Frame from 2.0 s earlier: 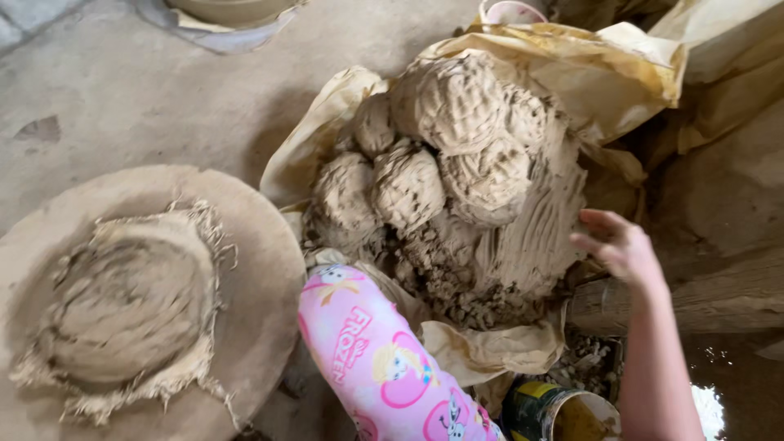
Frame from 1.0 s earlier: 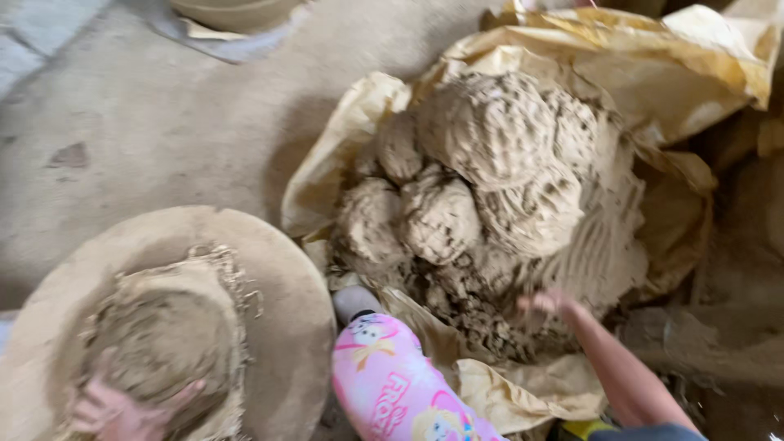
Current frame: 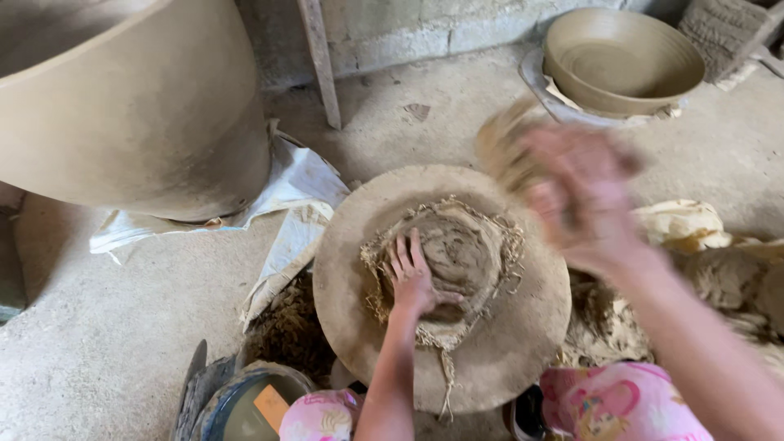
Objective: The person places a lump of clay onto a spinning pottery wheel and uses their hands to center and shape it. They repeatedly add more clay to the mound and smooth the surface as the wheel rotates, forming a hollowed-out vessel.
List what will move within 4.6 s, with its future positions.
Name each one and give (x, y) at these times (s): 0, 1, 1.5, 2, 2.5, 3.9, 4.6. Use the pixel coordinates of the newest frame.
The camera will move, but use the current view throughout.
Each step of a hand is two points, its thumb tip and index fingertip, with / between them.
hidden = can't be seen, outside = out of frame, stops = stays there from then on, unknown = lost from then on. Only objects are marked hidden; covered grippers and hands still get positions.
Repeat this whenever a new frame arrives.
frayed burlap mat: (443, 272) (443, 272) (442, 273) (445, 265) (448, 272) (437, 272) (427, 270)
left hand: (463, 300)/(409, 227) (414, 233)/(399, 221) (410, 249)/(395, 238) (418, 268)/(393, 262) (420, 284)/(405, 289) (408, 239)/(392, 221) (401, 254)/(384, 243)
right hand: (508, 205)/(498, 169) (478, 229)/(486, 220) (499, 229)/(498, 219) (497, 274)/(499, 270) (484, 306)/(480, 294) (515, 238)/(520, 244) (479, 234)/(477, 224)

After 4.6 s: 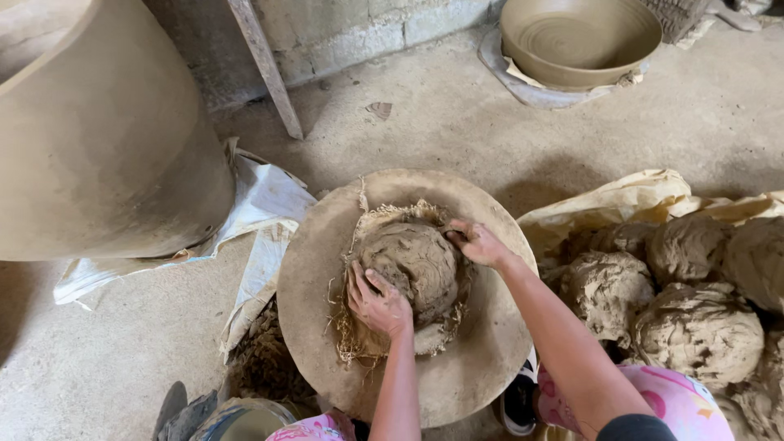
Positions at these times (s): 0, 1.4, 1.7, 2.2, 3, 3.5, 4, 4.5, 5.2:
round pottery wheel: (407, 298) (417, 288) (424, 280) (421, 288) stops
large clay mound: (408, 269) (411, 264) (416, 260) (414, 263) (420, 255) (411, 259) (417, 274) (414, 280) (421, 280)
frayed burlap mat: (402, 281) (410, 274) (416, 268) (416, 278) stops
handful of clay: hidden hidden hidden hidden (611, 421) (674, 411) (430, 166) (419, 253) (410, 249)
left hand: (368, 270)/(352, 261) (356, 252)/(352, 238) (382, 250)/(367, 239) (396, 237)/(361, 219) (417, 236)/(394, 219) (408, 240)/(379, 218) (343, 247)/(363, 240) (403, 257)/(385, 246) (411, 268)/(393, 234)
right hand: (450, 235)/(449, 224) (451, 226)/(448, 215) (443, 232)/(440, 217) (567, 220)/(583, 160) outside/(600, 422) (657, 418)/(654, 401) (424, 215)/(436, 174) (431, 257)/(424, 250) (421, 262)/(418, 252)

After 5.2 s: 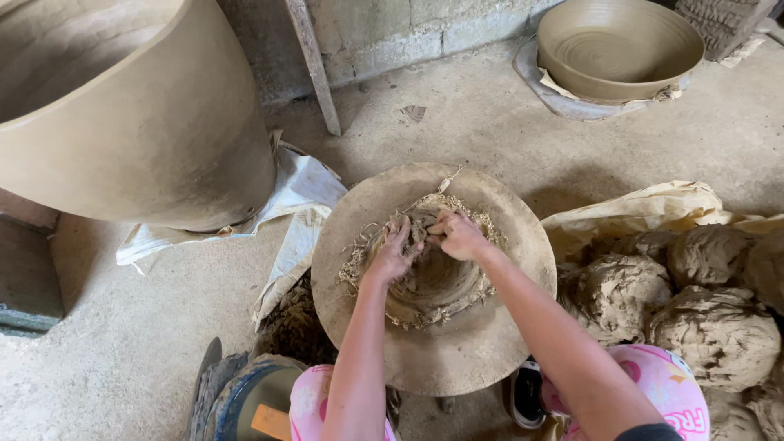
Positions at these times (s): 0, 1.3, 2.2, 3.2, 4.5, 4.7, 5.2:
large clay mound: (431, 257) (431, 252) (441, 242) stops
left hand: (423, 246)/(409, 214) (416, 213)/(399, 186) (421, 217)/(406, 189) (425, 231)/(417, 179) (424, 193)/(403, 184) (416, 201)/(402, 175) (431, 210)/(432, 189)
right hand: (432, 239)/(430, 230) (450, 246)/(441, 235) (448, 199)/(443, 202) (460, 223)/(447, 176) (453, 228)/(436, 186) (453, 225)/(439, 184) (458, 198)/(468, 171)

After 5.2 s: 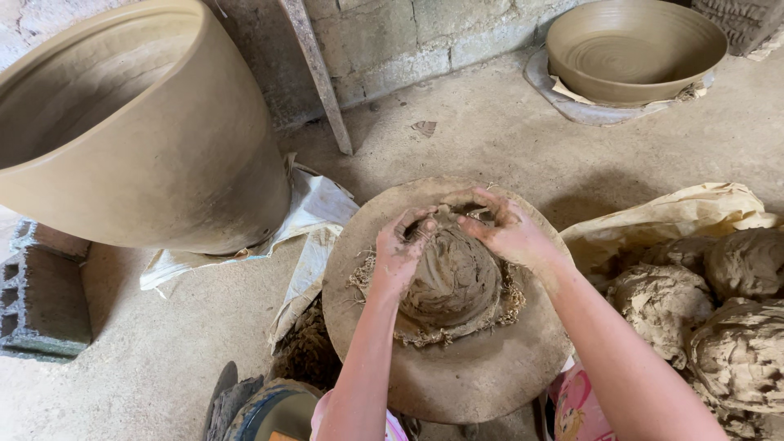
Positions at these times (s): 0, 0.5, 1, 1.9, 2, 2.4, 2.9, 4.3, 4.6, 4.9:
large clay mound: (446, 273) (445, 274) (443, 273) (444, 272) (444, 271) (444, 275) (445, 274) (467, 252) (461, 261) (455, 260)
frayed burlap mat: (440, 281) (440, 281) (440, 281) (440, 281) (440, 281) (440, 281) (440, 281) (449, 298) (453, 295) (449, 289)
left hand: (431, 236)/(431, 213) (442, 222)/(441, 231) (425, 221)/(410, 213) (437, 241)/(417, 212) (438, 229)/(415, 203) (432, 229)/(424, 223) (407, 224)/(390, 214) (455, 178)/(430, 155) (502, 175)/(489, 133) (474, 216)/(464, 187)
right hand: (458, 223)/(468, 192) (452, 218)/(457, 216) (444, 222)/(458, 202) (447, 227)/(448, 217) (443, 240)/(438, 216) (441, 234)/(453, 206) (448, 216)/(466, 184) (583, 298)/(587, 277) (624, 295)/(628, 270) (630, 293)/(631, 277)

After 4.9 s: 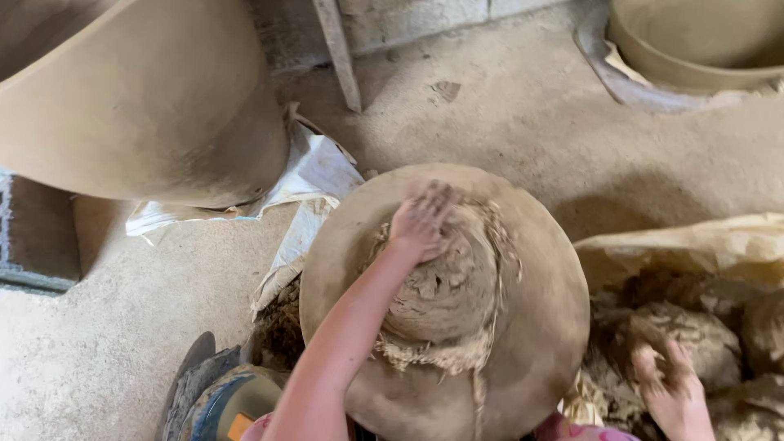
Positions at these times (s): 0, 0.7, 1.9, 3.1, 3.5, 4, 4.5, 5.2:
round pottery wheel: (445, 303) (447, 308) (445, 319) (450, 309) (451, 315) (454, 312) (451, 307) (446, 317)
large clay mound: (436, 281) (443, 285) (440, 301) (437, 282) (447, 294) (447, 290) (447, 282) (437, 295)
frayed burlap mat: (441, 288) (442, 290) (434, 303) (435, 292) (451, 297) (450, 299) (447, 299) (429, 302)
left hand: (467, 233)/(463, 192) (510, 198)/(496, 144) (478, 192)/(488, 154) (430, 204)/(436, 162) (478, 185)/(481, 138) (483, 191)/(485, 154) (472, 198)/(458, 154) (466, 243)/(471, 202)
right hand: (642, 351)/(649, 331) (665, 357)/(666, 358) (585, 271)/(586, 249) (630, 275)/(644, 259) (590, 259)/(593, 262) (595, 356)/(598, 352) (648, 322)/(671, 302) (593, 316)/(635, 272)

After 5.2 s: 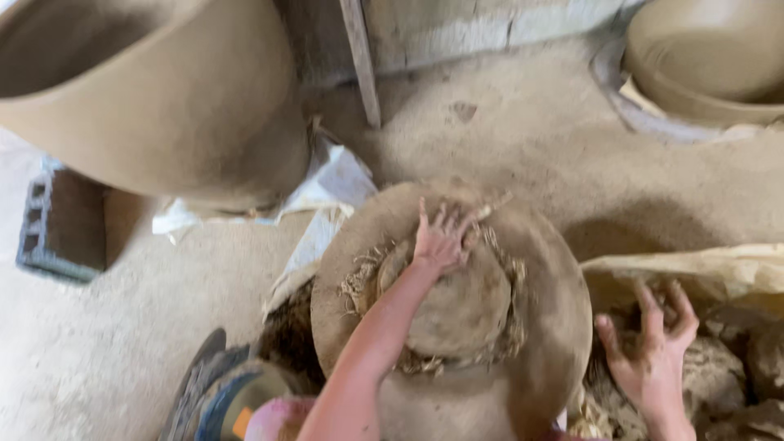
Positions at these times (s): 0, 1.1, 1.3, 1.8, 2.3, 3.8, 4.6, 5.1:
large clay mound: (443, 294) (440, 278) (440, 278) (441, 275) (449, 277) (446, 292) (444, 284) (439, 277)
frayed burlap mat: (435, 299) (440, 287) (441, 289) (450, 285) (450, 290) (445, 298) (445, 293) (447, 286)
left hand: (475, 245)/(482, 205) (484, 215)/(493, 185) (456, 212)/(461, 175) (454, 203)/(459, 163) (461, 224)/(471, 188) (486, 243)/(476, 200) (494, 228)/(476, 186) (501, 226)/(476, 181)
right hand: (597, 322)/(640, 281) (616, 312)/(653, 287) (624, 315)/(660, 290) (610, 269)/(636, 249) (597, 268)/(595, 280) (659, 345)/(653, 322) (589, 317)/(589, 326) (649, 368)/(633, 359)

